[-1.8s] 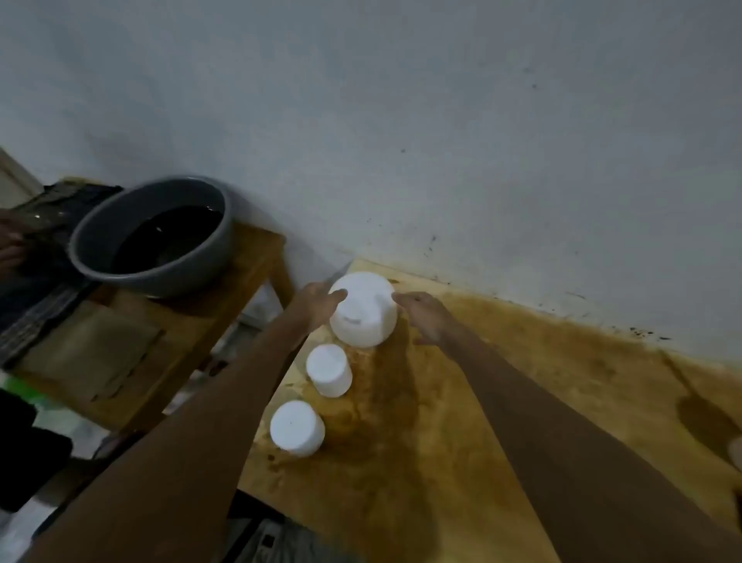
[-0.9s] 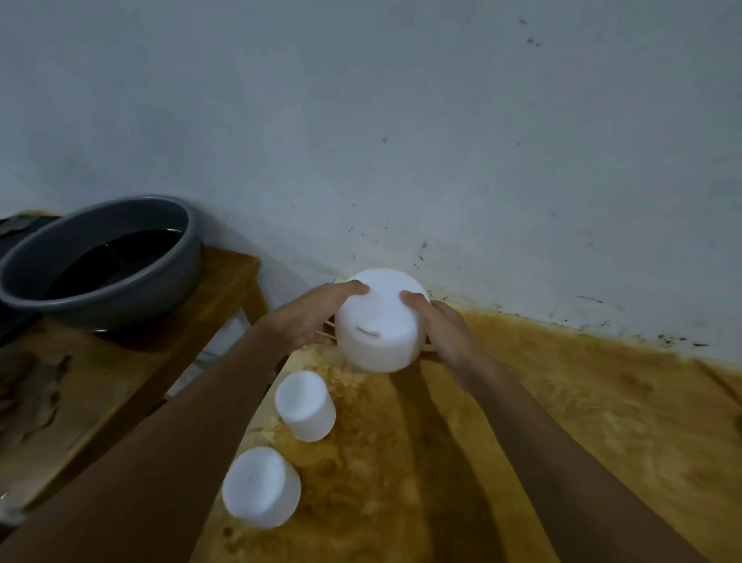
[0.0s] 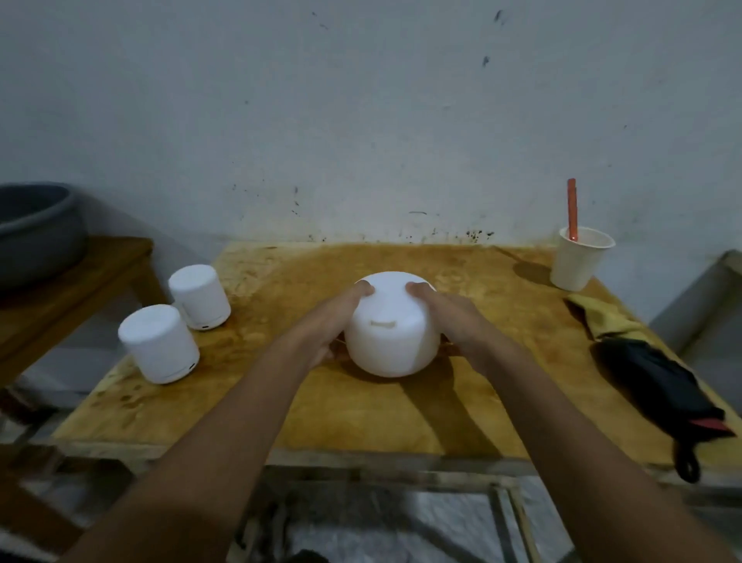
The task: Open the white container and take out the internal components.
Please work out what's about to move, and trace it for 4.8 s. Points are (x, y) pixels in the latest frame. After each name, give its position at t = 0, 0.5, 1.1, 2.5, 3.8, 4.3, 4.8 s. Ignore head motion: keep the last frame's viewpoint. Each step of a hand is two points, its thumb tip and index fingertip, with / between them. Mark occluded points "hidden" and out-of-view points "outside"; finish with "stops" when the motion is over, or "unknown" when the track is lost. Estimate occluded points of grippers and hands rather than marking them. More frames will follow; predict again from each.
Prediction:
white domed container lid: (392, 323) (393, 338) (389, 334) (491, 332) (502, 326) stops
white round container base with open tank: hidden hidden hidden (393, 343) (397, 343) (456, 366) (697, 524)
left hand: (372, 286)/(370, 307) (404, 395)/(362, 313) (403, 405)/(359, 311) (401, 404)/(364, 324) (405, 403)/(369, 326) (440, 427)/(408, 357) (637, 479)/(619, 473)
right hand: (410, 284)/(414, 301) (400, 294)/(424, 283) (361, 354)/(399, 287) (470, 311)/(533, 296) (427, 328)/(434, 334) (502, 348)/(510, 359) outside

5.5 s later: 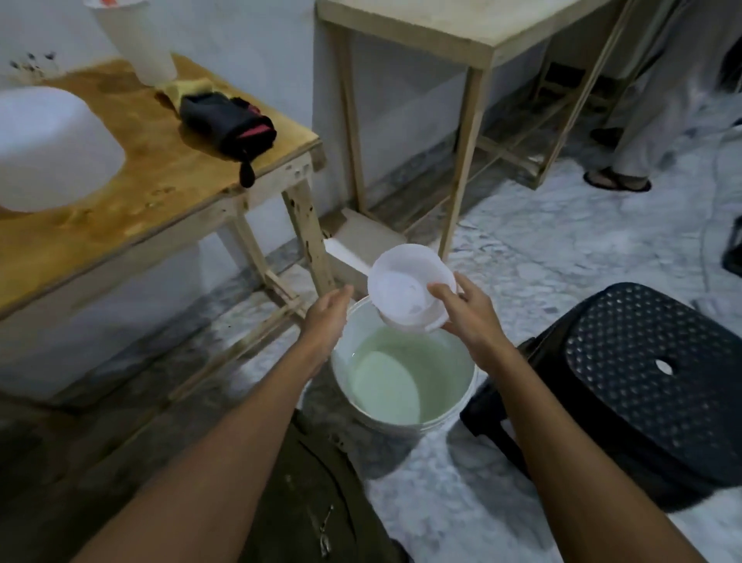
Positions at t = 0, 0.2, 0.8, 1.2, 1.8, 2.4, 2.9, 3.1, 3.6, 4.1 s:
white round container base with open tank: (410, 287) (418, 302) (416, 318) (409, 310) (405, 312) (407, 311) (393, 287) (367, 275) (117, 209) outside
left hand: (350, 282)/(349, 290) (358, 322)/(340, 321) (336, 369)/(339, 357) (335, 369)/(340, 355) (334, 368)/(338, 353) (336, 370)/(339, 357) (372, 296)/(344, 275) (370, 297)/(336, 246) (94, 232)/(70, 163) outside
right hand: (430, 284)/(432, 270) (428, 304)/(451, 288) (411, 331)/(443, 294) (409, 342)/(419, 294) (410, 344)/(415, 297) (406, 340)/(418, 293) (417, 265)/(419, 275) (397, 242)/(395, 254) (153, 125)/(161, 154) outside

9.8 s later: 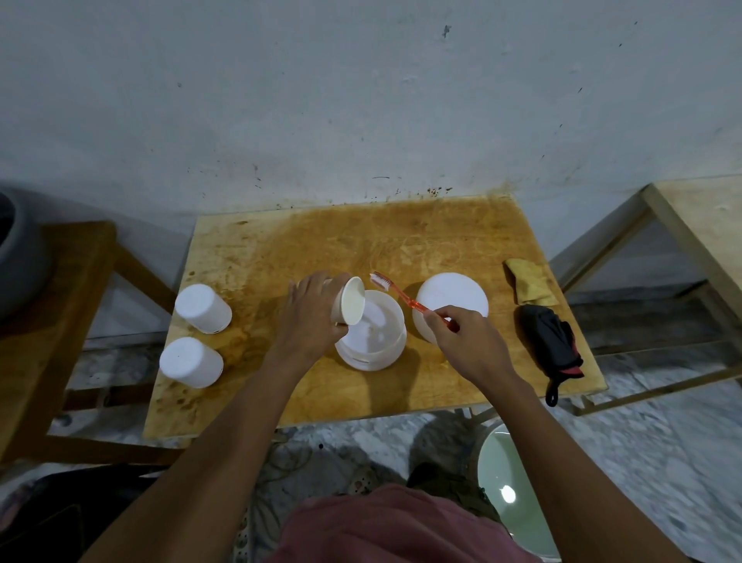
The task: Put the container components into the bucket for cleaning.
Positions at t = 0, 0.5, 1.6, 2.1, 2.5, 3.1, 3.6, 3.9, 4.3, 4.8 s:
white paper cup: (348, 302) (350, 303) (310, 295) stops
orange toothbrush: (409, 301) (413, 298) (397, 325) (389, 317) (389, 320) (386, 323) (393, 327) (375, 319) (394, 346) (377, 355)
left hand: (346, 331)/(343, 278) (346, 334)/(347, 281) (334, 303)/(297, 284) (328, 327)/(284, 308) (398, 356)/(342, 312) (392, 358)/(340, 314) stops
right hand: (429, 307)/(428, 311) (433, 306)/(432, 309) (415, 327)/(420, 327) (403, 318)/(407, 313) (407, 321)/(398, 316) (409, 324)/(397, 321) (416, 330)/(405, 326) (403, 327)/(390, 315) (413, 331)/(415, 328) (399, 344)/(412, 357)

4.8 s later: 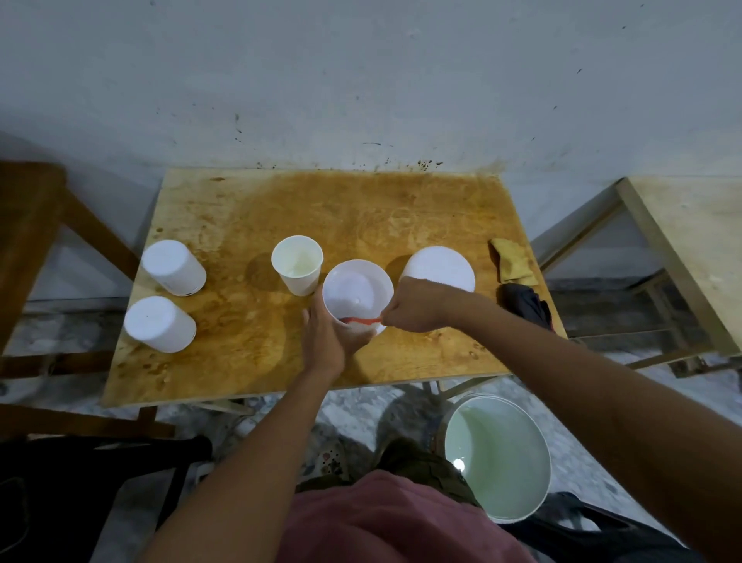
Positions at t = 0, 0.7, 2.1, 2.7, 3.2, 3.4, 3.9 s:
orange toothbrush: (369, 322) (345, 317) (378, 262) (394, 265) (403, 271) (399, 297) (380, 316)
right hand: (390, 312)/(405, 325) (367, 326)/(366, 349) (404, 247)/(390, 247) (419, 243)/(427, 255) (428, 259)/(432, 260) (419, 274)/(427, 271) (397, 308)/(402, 312)

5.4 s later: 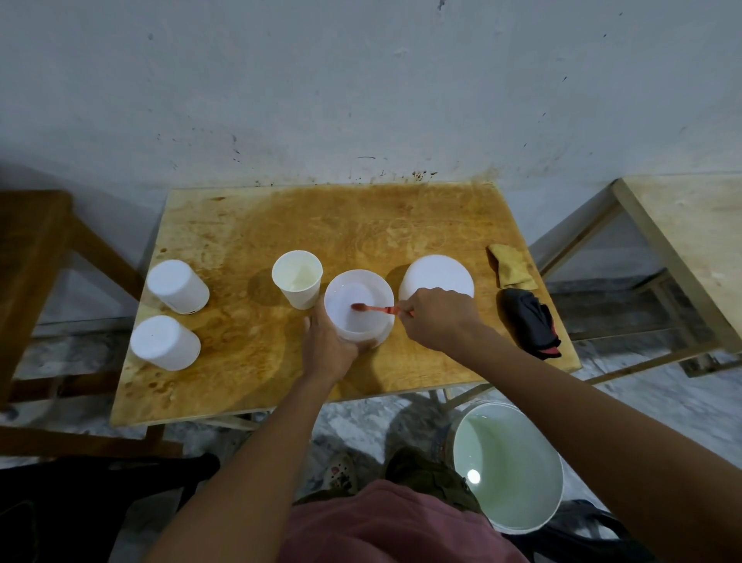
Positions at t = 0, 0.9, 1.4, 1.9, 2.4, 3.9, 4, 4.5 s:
orange toothbrush: (383, 309) (386, 307) (383, 310) (382, 311) (378, 315) (390, 293) (396, 303) (383, 315)
right hand: (405, 307)/(400, 308) (404, 307)/(398, 309) (401, 312)/(394, 313) (403, 312)/(401, 315) (395, 315)/(392, 318) (416, 301)/(413, 292) (417, 298)/(420, 284) (402, 314)/(405, 312)

